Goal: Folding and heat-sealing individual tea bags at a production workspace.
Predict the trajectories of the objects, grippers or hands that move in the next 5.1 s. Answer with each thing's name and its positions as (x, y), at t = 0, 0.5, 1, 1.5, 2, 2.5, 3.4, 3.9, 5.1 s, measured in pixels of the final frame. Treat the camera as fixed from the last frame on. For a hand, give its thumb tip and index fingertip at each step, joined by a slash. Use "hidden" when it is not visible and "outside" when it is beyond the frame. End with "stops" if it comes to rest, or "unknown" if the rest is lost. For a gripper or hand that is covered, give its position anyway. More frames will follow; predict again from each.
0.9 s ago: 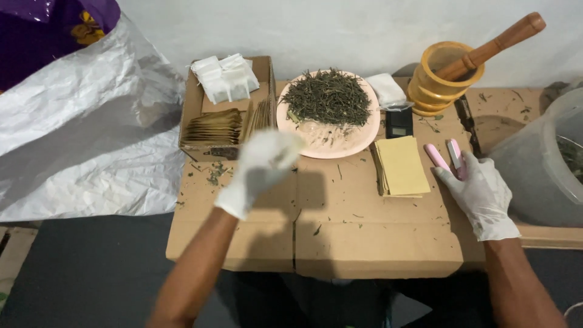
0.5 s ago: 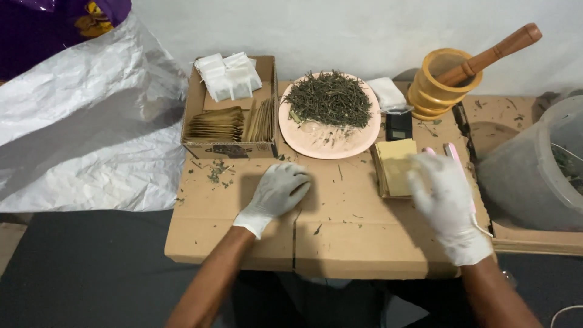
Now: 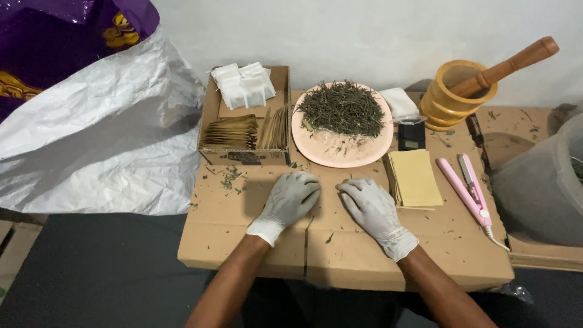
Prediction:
white tea bag: hidden hidden hidden hidden hidden hidden (336, 165) (347, 178) (371, 200)
left hand: (321, 192)/(319, 190) (317, 194)/(313, 194) (257, 138)/(261, 140) (251, 95)/(237, 90) (254, 106)/(248, 99) (245, 93)/(237, 98) (339, 176)/(321, 174) (339, 190)/(315, 189) (350, 212)/(353, 213)
right hand: (343, 196)/(341, 188) (342, 197)/(340, 191) (342, 196)/(338, 187) (341, 194)/(337, 186) (341, 192)/(337, 183) (342, 193)/(338, 186) (340, 176)/(342, 154) (353, 172)/(350, 165) (369, 186)/(365, 185)

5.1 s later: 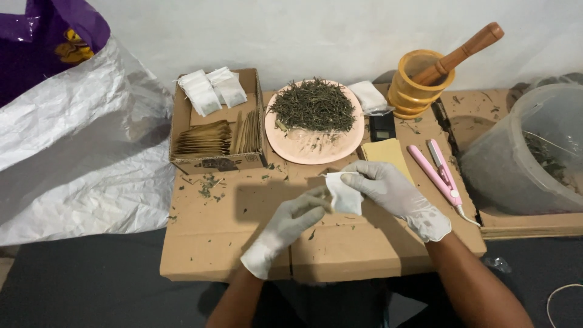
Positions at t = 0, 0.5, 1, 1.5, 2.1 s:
white tea bag: (344, 193) (338, 196) (303, 171) (304, 165) (313, 172)
left hand: (324, 207)/(328, 208) (333, 199)/(325, 163) (301, 175)/(292, 142) (300, 170)/(293, 137) (311, 175)/(298, 144)
right hand: (341, 180)/(338, 179) (338, 184)/(334, 184) (412, 151)/(435, 152) (420, 176)/(441, 173) (433, 174)/(437, 159)

